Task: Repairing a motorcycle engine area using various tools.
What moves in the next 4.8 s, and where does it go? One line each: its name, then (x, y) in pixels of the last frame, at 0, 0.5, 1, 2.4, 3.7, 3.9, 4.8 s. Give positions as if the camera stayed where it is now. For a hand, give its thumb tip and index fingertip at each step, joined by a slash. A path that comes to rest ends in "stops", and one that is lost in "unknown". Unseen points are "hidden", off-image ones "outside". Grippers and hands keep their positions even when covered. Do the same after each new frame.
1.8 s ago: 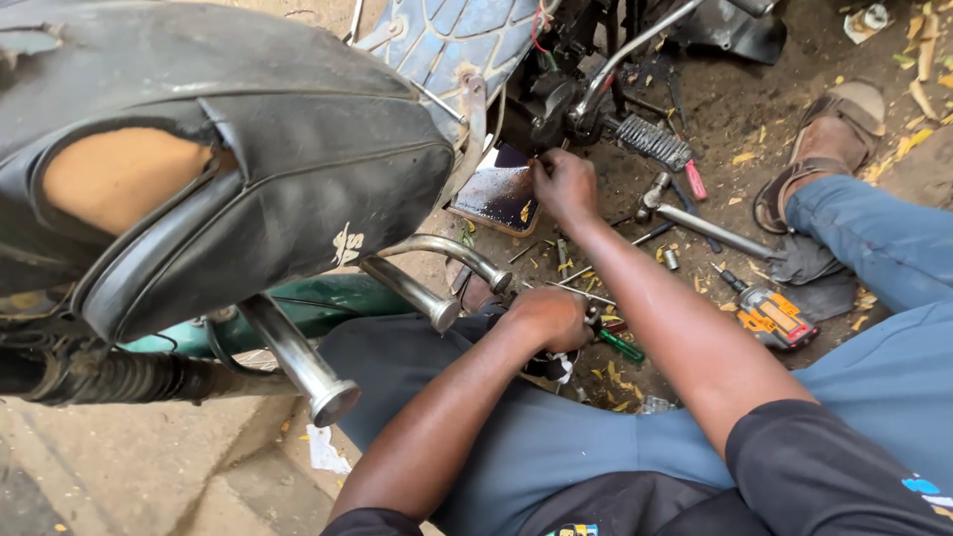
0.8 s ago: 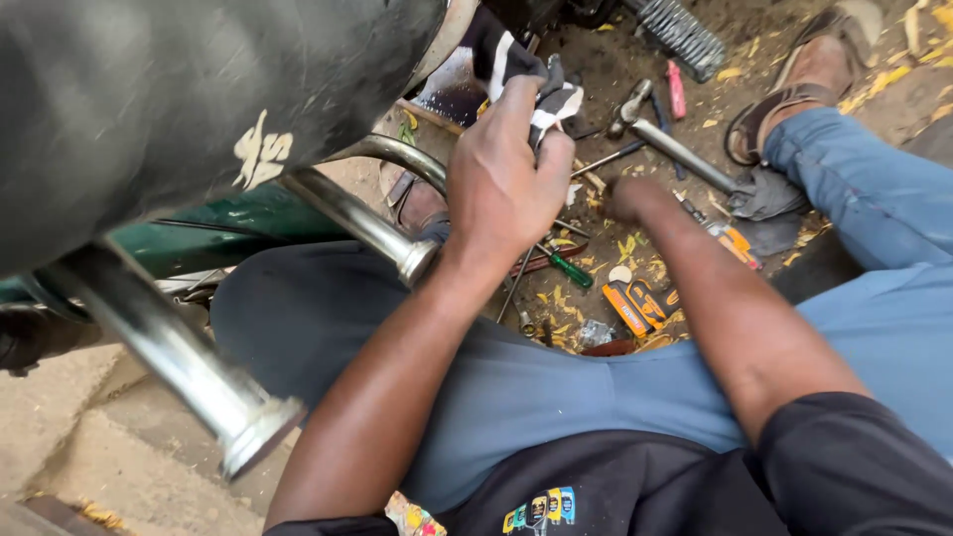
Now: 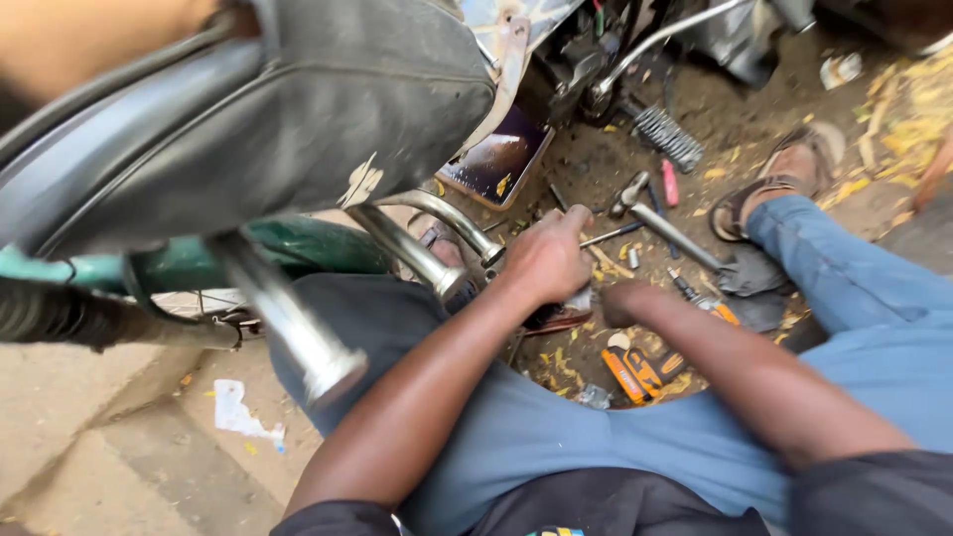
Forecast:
green-handled long screwdriver: (581, 292) (614, 270) (609, 276) (602, 261) (618, 268) (640, 274) (613, 278)
black and white rag: (566, 305) (602, 273) (600, 263) hidden hidden hidden hidden
left hand: (587, 250)/(583, 225) (598, 190)/(596, 200) (594, 191)/(603, 194) (565, 289)/(543, 272) (571, 272)/(548, 255) (571, 273)/(543, 258) (549, 267)/(524, 259)
right hand: (616, 316)/(606, 303) (639, 297)/(643, 259) (644, 302)/(651, 261) (634, 287)/(656, 290) (658, 296)/(681, 279) (667, 292)/(676, 279) (645, 292)/(643, 298)

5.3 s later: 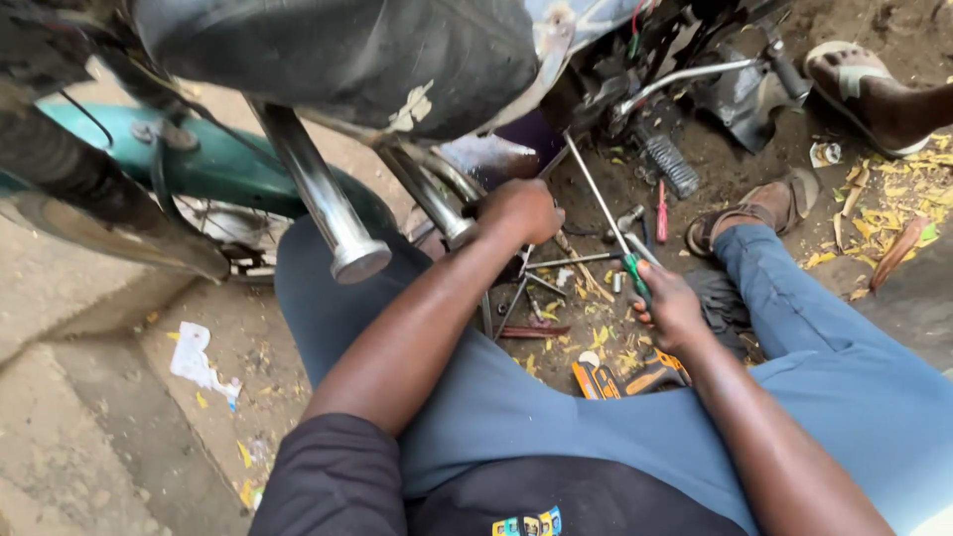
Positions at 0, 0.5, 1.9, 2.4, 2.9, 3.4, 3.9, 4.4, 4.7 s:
green-handled long screwdriver: (610, 220) (610, 203) (610, 193) (607, 193) (605, 202) (604, 193) (602, 196) (601, 205) (594, 216)
left hand: (559, 213)/(535, 207) (541, 211)/(527, 208) (525, 205)/(516, 203) (524, 205)/(514, 204) (525, 208)/(517, 206) (520, 205)/(510, 206) (519, 203)/(512, 203) (521, 209)/(511, 208) (514, 207)/(500, 188)
right hand: (639, 268)/(637, 265) (644, 261)/(651, 240) (649, 254)/(656, 247) (647, 255)/(647, 255) (639, 259)/(640, 239) (637, 258)/(647, 232) (640, 261)/(639, 251) (640, 252)/(633, 243) (617, 276)/(624, 257)

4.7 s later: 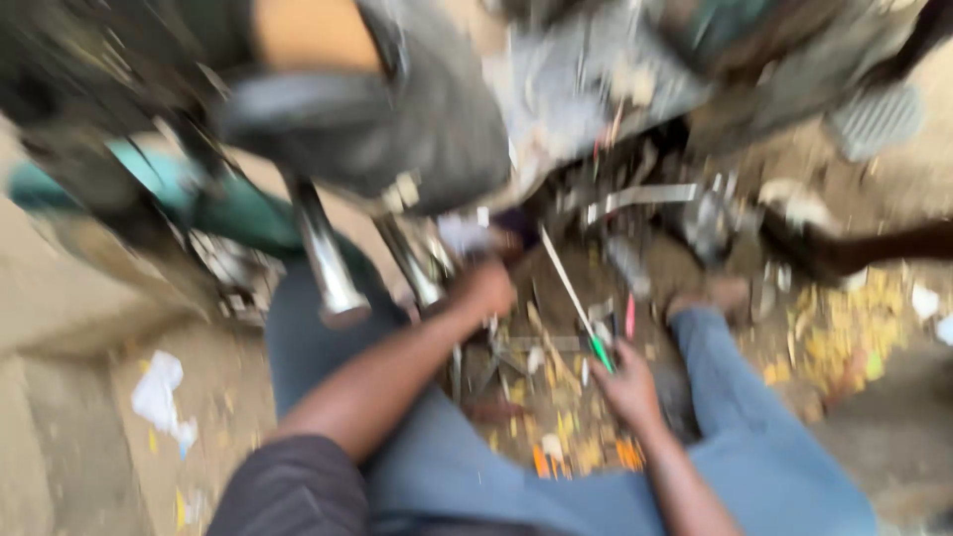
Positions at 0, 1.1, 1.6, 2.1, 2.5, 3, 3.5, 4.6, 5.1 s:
green-handled long screwdriver: (575, 301) (578, 311) (577, 295) (570, 300) (586, 332) (589, 365) (616, 291) (594, 277) (592, 278)
black and white rag: (480, 330) (472, 338) (472, 335) (474, 337) (483, 341) (485, 352) (500, 308) hidden hidden
left hand: (500, 284)/(490, 264) (498, 294)/(492, 285) (499, 291)/(493, 284) (504, 294)/(497, 286) (515, 284)/(505, 283) (561, 285)/(539, 286) (534, 246)/(520, 243) (505, 242)/(491, 239) (504, 246)/(491, 247)
right hand: (591, 361)/(600, 343) (697, 247)/(694, 234) outside outside outside outside (645, 354)/(653, 325) (618, 331)/(626, 305) (619, 336)/(633, 308)

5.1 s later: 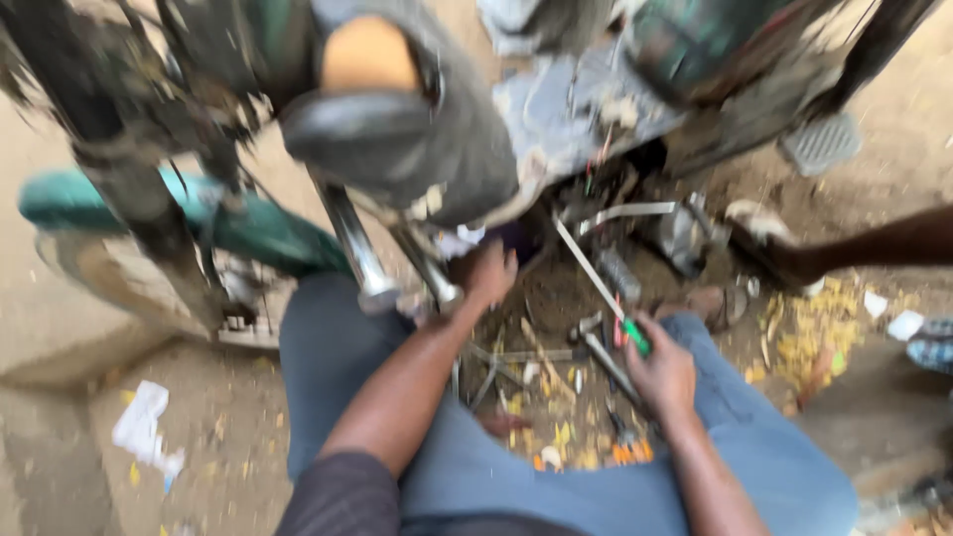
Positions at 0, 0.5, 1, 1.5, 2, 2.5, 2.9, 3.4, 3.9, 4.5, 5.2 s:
green-handled long screwdriver: (600, 284) (590, 299) (597, 303) (597, 298) (591, 287) (595, 283) (592, 281) (591, 275) (596, 277) (632, 258) (630, 257)
left hand: (514, 255)/(500, 256) (503, 279)/(496, 275) (507, 286)/(511, 281) (509, 287)/(509, 278) (504, 277)/(497, 274) (507, 280)/(497, 279) (504, 276)/(494, 275) (505, 279)/(492, 280) (508, 271)/(495, 272) (509, 277)/(497, 276) (511, 278)/(498, 274)
right hand: (626, 340)/(638, 313) (872, 68)/(870, 50) outside (619, 346)/(633, 325) (615, 346)/(619, 338) (623, 339)/(627, 320) (616, 343)/(618, 327) (620, 329)/(622, 304) (626, 325)/(620, 310) (646, 311)/(653, 288) (648, 310)/(653, 288)

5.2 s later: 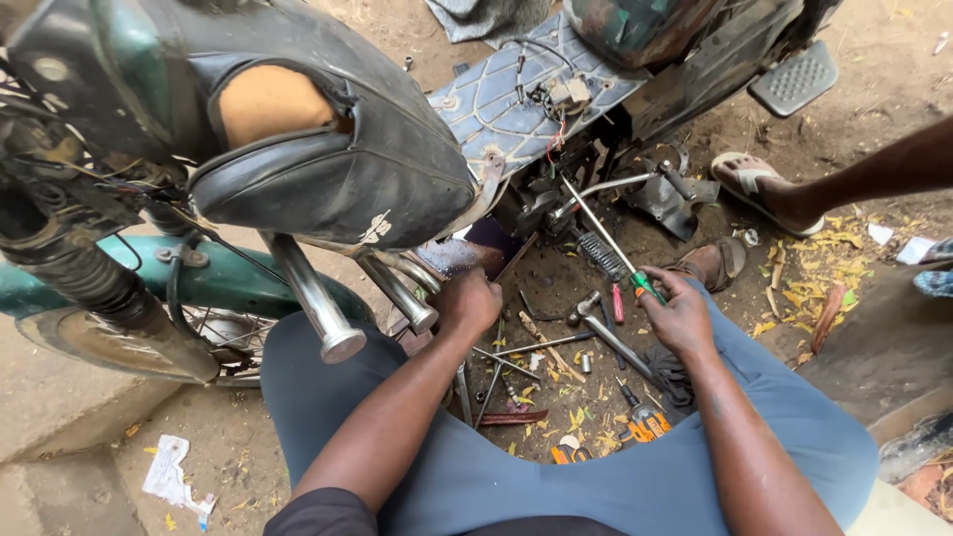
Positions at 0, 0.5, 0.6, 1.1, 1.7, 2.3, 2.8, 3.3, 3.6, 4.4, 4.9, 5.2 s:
green-handled long screwdriver: (612, 241) (614, 244) (619, 249) (614, 226) (612, 285) (615, 298) (616, 290) (611, 299) stops
left hand: (495, 285)/(481, 283) (498, 289)/(484, 285) (501, 292)/(490, 283) (521, 300)/(517, 298) (623, 323)/(620, 332) (649, 315)/(643, 317) (650, 308)/(638, 312) (648, 310)/(631, 311) (642, 319)/(636, 318) (645, 315)/(637, 315) stops
right hand: (639, 292)/(641, 268) (641, 296)/(651, 266) (646, 295)/(666, 281) (637, 269)/(655, 274) (638, 294)/(627, 310) (657, 349)/(668, 339) (646, 335)/(654, 332) (643, 344)/(647, 342) (641, 339)/(638, 339) (642, 342)/(640, 345) (647, 347)/(651, 348) (640, 348)/(651, 340)

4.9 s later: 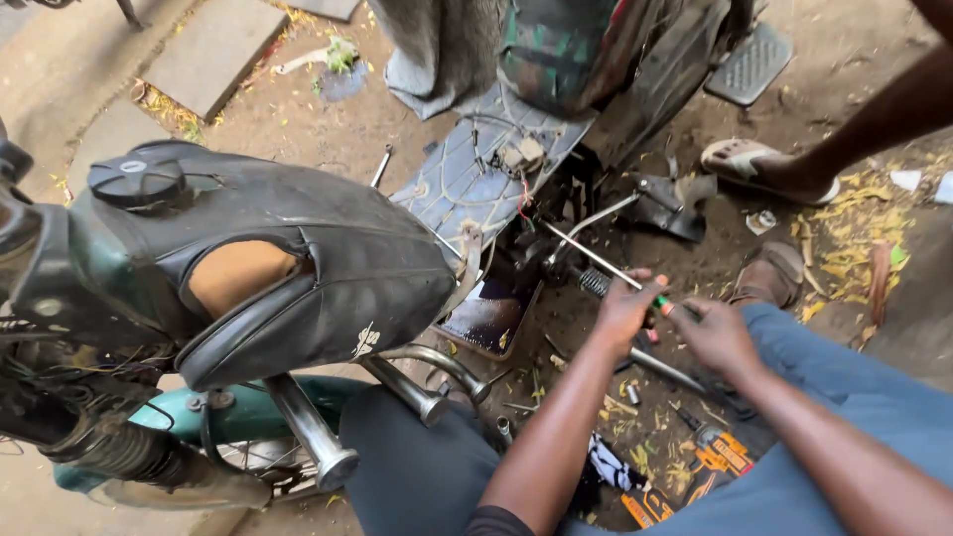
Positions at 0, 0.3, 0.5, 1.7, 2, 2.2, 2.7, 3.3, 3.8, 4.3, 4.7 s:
right hand: (669, 309)/(676, 309) (661, 312)/(672, 301) (669, 304)/(671, 301) (678, 298)/(670, 306) (677, 302)/(679, 292) (681, 288)/(670, 302) (674, 298)/(664, 311) (674, 304)/(677, 297) (679, 308)/(679, 300) (665, 315)/(684, 297) (674, 302)/(671, 303)

